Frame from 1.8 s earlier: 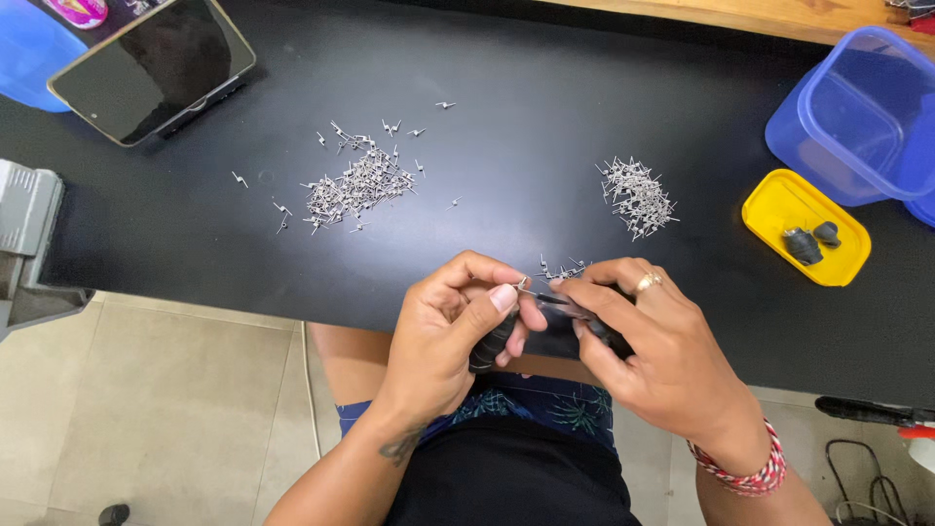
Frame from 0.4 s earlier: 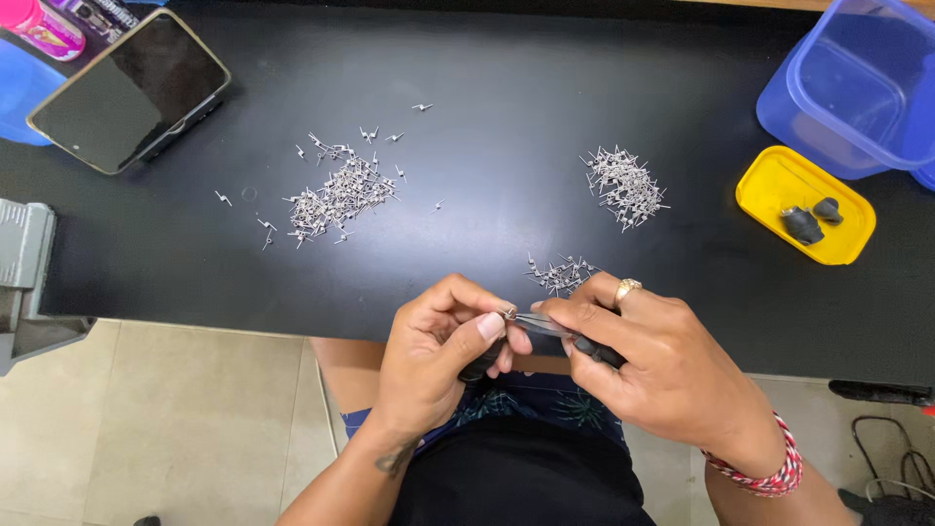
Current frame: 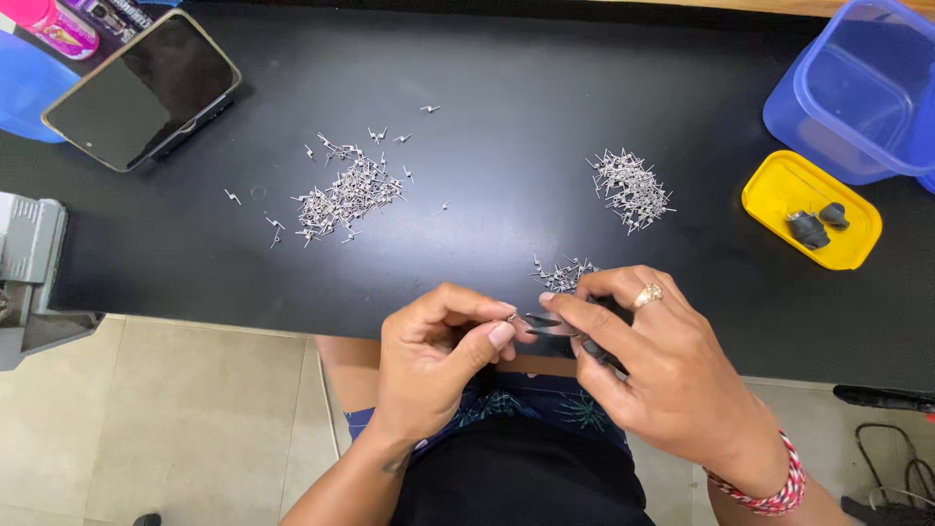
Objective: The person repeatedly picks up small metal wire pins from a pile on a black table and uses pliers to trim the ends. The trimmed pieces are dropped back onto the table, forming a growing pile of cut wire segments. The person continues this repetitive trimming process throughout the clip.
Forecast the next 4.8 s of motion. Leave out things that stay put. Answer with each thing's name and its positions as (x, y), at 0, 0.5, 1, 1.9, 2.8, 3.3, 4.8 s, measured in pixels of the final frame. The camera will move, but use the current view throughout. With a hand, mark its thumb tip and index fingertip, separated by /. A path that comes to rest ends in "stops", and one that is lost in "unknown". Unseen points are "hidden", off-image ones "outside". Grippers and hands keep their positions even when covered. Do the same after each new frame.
black-handled pliers: (579, 338) (574, 366) (661, 287) (618, 307) (591, 314) (584, 316) (593, 335)
black brass-tipped holder tool: (476, 368) (402, 317) (337, 272) (513, 328) (489, 341) (487, 350) (482, 371)
small metal wire pin: (511, 317) (500, 358) hidden hidden hidden hidden hidden
small metal wire pin: hidden hidden hidden (567, 294) (515, 282) (519, 287) (513, 308)
left hand: (508, 328)/(505, 319) (495, 355)/(493, 352) (320, 221)/(331, 237) (557, 308)/(581, 291) (506, 290)/(511, 287) (518, 306)/(530, 284) (511, 316)/(502, 273)
right hand: (585, 334)/(551, 304) (572, 357)/(540, 330) (647, 287)/(642, 275) (588, 294)/(587, 296) (585, 318)/(562, 292) (577, 313)/(552, 294) (593, 331)/(561, 301)

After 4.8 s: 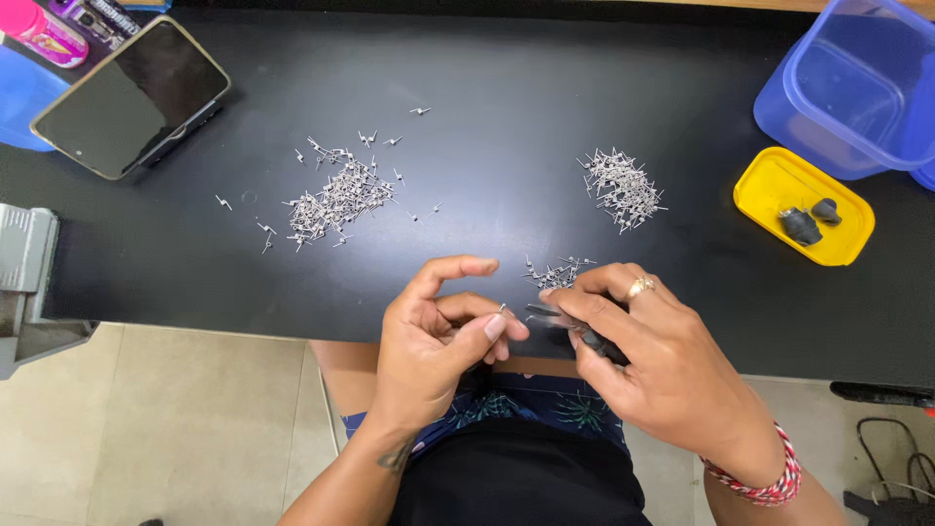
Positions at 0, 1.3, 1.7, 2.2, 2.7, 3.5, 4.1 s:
black-handled pliers: (583, 333) (560, 335) (550, 352) (564, 349) (570, 279) (533, 241) (567, 277)
black brass-tipped holder tool: (473, 371) (467, 361) (458, 373) (465, 370) (460, 344) (454, 312) (462, 314)
small metal wire pin: (503, 308) (493, 312) (488, 333) (490, 332) (356, 266) hidden hidden
left hand: (501, 316)/(491, 273) (482, 319)/(485, 314) (476, 321)/(487, 331) (477, 338)/(484, 333) (349, 281)/(333, 214) (488, 293)/(504, 267) (502, 293)/(526, 273)
right hand: (583, 329)/(550, 300) (562, 330)/(526, 306) (553, 346)/(520, 329) (569, 351)/(535, 319) (574, 284)/(563, 278) (543, 260)/(535, 239) (535, 266)/(538, 263)

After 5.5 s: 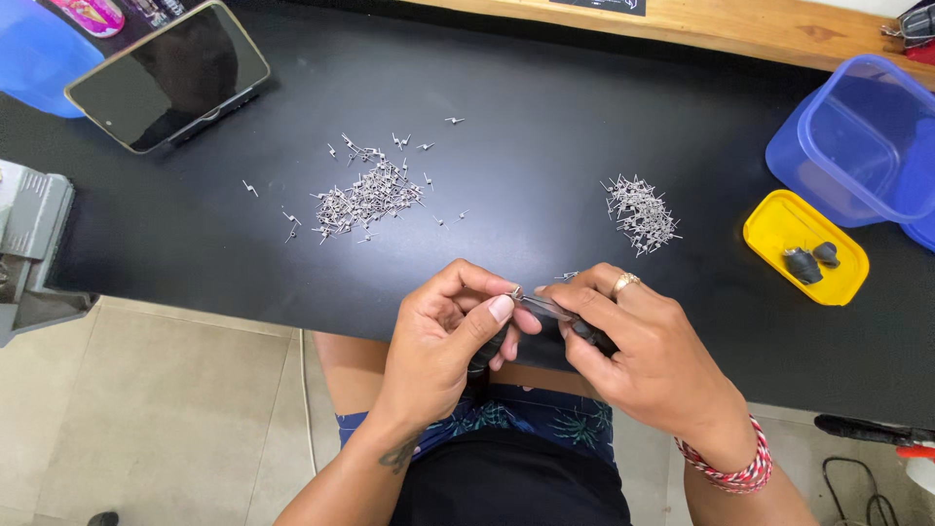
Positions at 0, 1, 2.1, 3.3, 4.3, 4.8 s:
black-handled pliers: (576, 323) (577, 340) (578, 346) (567, 315) (593, 316) (560, 325)
black brass-tipped holder tool: (486, 348) (476, 350) (484, 375) hidden (474, 353) (471, 350)
small metal wire pin: (517, 294) (517, 305) (518, 321) hidden hidden hidden
left hand: (508, 300)/(512, 300) (511, 320)/(507, 315) (511, 329)/(511, 322) (358, 245)/(355, 249) (496, 300)/(504, 292) (490, 302)/(500, 300)
right hand: (576, 325)/(542, 297) (573, 343)/(547, 313) (584, 346)/(551, 311) (585, 309)/(563, 308) (564, 325)/(558, 303) (556, 329)/(530, 308)

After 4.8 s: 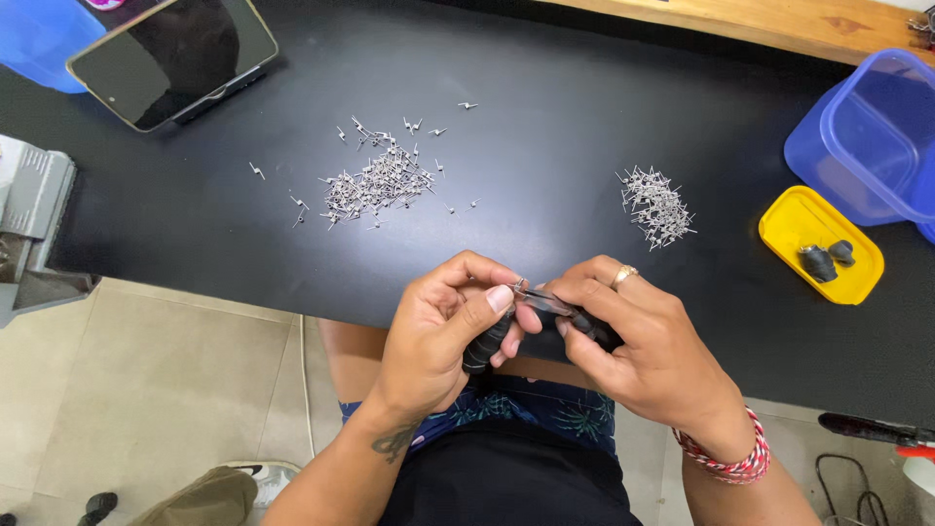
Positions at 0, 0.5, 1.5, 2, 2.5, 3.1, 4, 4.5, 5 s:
black-handled pliers: (576, 317) (578, 323) (591, 343) (597, 338) (589, 360) (587, 338) (582, 364) (679, 320) (650, 295)
black brass-tipped holder tool: (485, 340) (474, 318) (499, 373) (496, 370) (494, 365) (491, 360) (492, 376) (415, 331) (442, 306)
small metal wire pin: (520, 285) (513, 288) (528, 313) (525, 310) (528, 339) (524, 308) (520, 345) hidden hidden
left hand: (506, 292)/(516, 291) (515, 305)/(511, 281) (525, 332)/(512, 327) (525, 323)/(520, 311) (519, 339)/(520, 342) (513, 314)/(518, 310) (512, 342)/(517, 334) (429, 283)/(437, 277) (448, 300)/(454, 262)
right hand: (571, 321)/(545, 299) (574, 334)/(554, 305) (588, 347)/(560, 324) (600, 339)/(569, 309) (594, 352)/(559, 333) (587, 342)/(557, 313) (589, 359)/(555, 343) (665, 325)/(665, 309) (651, 290)/(637, 285)

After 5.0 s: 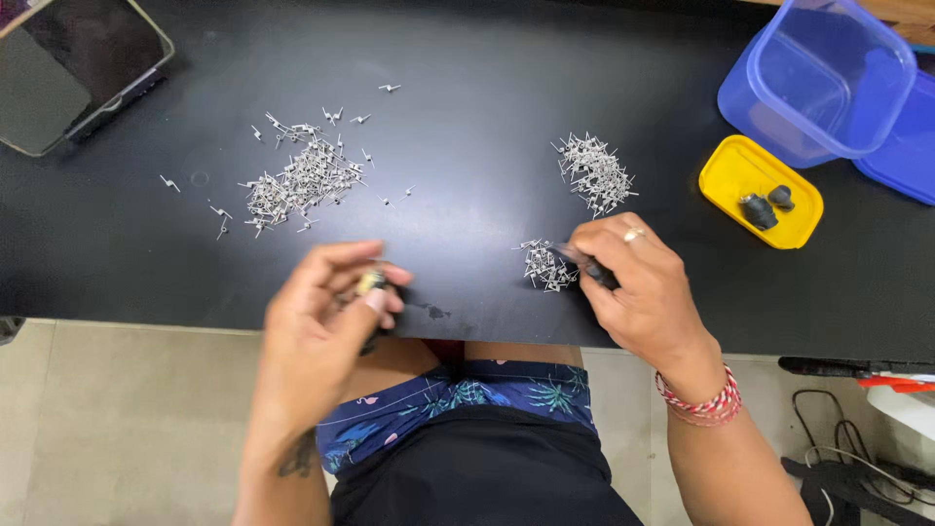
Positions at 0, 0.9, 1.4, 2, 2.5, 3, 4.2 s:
black-handled pliers: (587, 264) (583, 303) (539, 300) (525, 315) (536, 320) (549, 317) (618, 266)
black brass-tipped holder tool: (374, 302) (479, 327) (437, 336) (429, 332) (443, 365) (438, 360) hidden
small metal wire pin: hidden hidden (465, 276) (464, 290) (477, 298) (464, 291) (301, 238)
left hand: (379, 296)/(380, 255) (514, 318)/(509, 286) (454, 282)/(463, 284) (447, 280)/(451, 297) (474, 319)/(452, 315) (462, 303)/(452, 257) (276, 207)/(290, 237)
right hand: (589, 259)/(573, 255) (528, 316)/(543, 301) (538, 306)/(506, 273) (526, 318)/(493, 293) (534, 322)/(501, 306) (546, 319)/(512, 285) (605, 267)/(599, 256)

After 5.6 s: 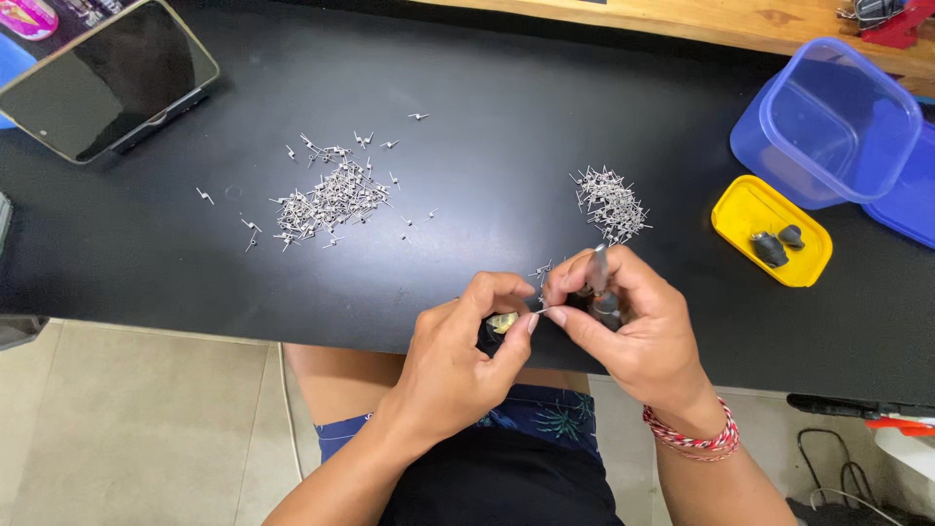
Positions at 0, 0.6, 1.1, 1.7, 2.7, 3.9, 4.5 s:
black-handled pliers: (603, 294) (564, 319) (552, 315) (554, 325) (559, 343) (552, 366) (624, 329)
black brass-tipped holder tool: (495, 332) (456, 341) (459, 355) (451, 346) (468, 387) hidden (331, 280)
small metal wire pin: (541, 311) (484, 281) (491, 289) (495, 295) (496, 320) (483, 362) hidden
left hand: (527, 322)/(525, 293) (473, 287)/(481, 285) (488, 311)/(506, 277) (480, 310)/(483, 297) (494, 338)/(476, 341) (475, 359)/(473, 359) (316, 231)/(332, 239)
right hand: (553, 307)/(578, 303) (548, 325)/(526, 290) (546, 319)/(518, 291) (544, 331)/(521, 305) (551, 347)/(521, 321) (549, 362)/(522, 332) (616, 318)/(598, 320)

